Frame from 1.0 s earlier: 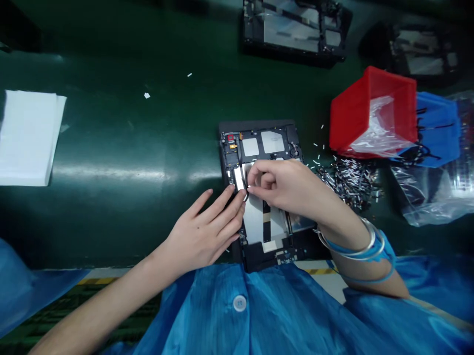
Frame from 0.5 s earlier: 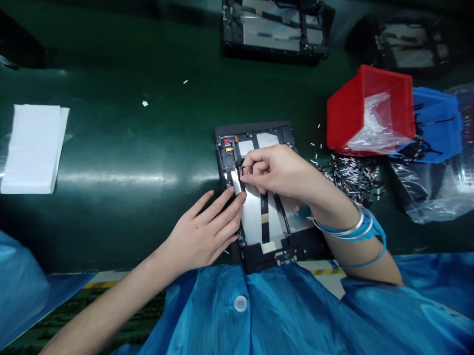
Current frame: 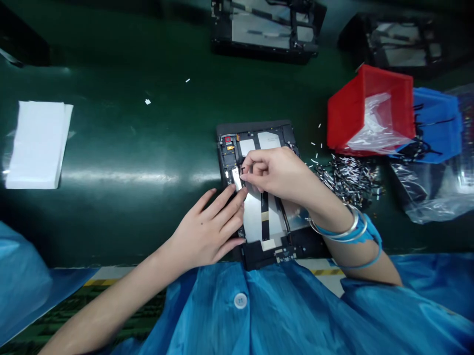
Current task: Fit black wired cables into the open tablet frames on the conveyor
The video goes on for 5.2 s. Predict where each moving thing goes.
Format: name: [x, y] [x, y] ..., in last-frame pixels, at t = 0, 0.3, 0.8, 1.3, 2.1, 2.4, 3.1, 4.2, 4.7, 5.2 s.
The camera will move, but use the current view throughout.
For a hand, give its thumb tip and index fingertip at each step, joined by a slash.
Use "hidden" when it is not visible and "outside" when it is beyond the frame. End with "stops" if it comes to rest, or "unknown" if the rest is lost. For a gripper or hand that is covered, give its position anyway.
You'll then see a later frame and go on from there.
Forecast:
open tablet frame with silver panels: [264, 194] [264, 194] [264, 194] [264, 194] [264, 194] [264, 194] [248, 94] outside stops
open tablet frame with silver panels: [264, 25] [264, 25] [264, 25] [264, 25] [264, 25] [264, 25] [264, 25] [264, 25] outside hidden
thin black cable: [241, 171] [248, 161] [248, 162] [254, 160] [243, 163] [258, 159] hidden hidden hidden hidden
left hand: [247, 239]/[242, 209] [251, 234]/[248, 202] [252, 231]/[250, 196] [244, 232]/[247, 202] [254, 224]/[248, 189] [255, 209]/[250, 179] [227, 148]/[181, 105] outside outside [96, 57]/[95, 53]
right hand: [244, 174]/[244, 178] [253, 167]/[244, 160] [255, 179]/[240, 169] [269, 172]/[259, 172] [242, 159]/[241, 163] [277, 163]/[269, 154] [324, 194]/[302, 164] [321, 172]/[300, 167] [317, 159]/[301, 155] [346, 175]/[323, 171]

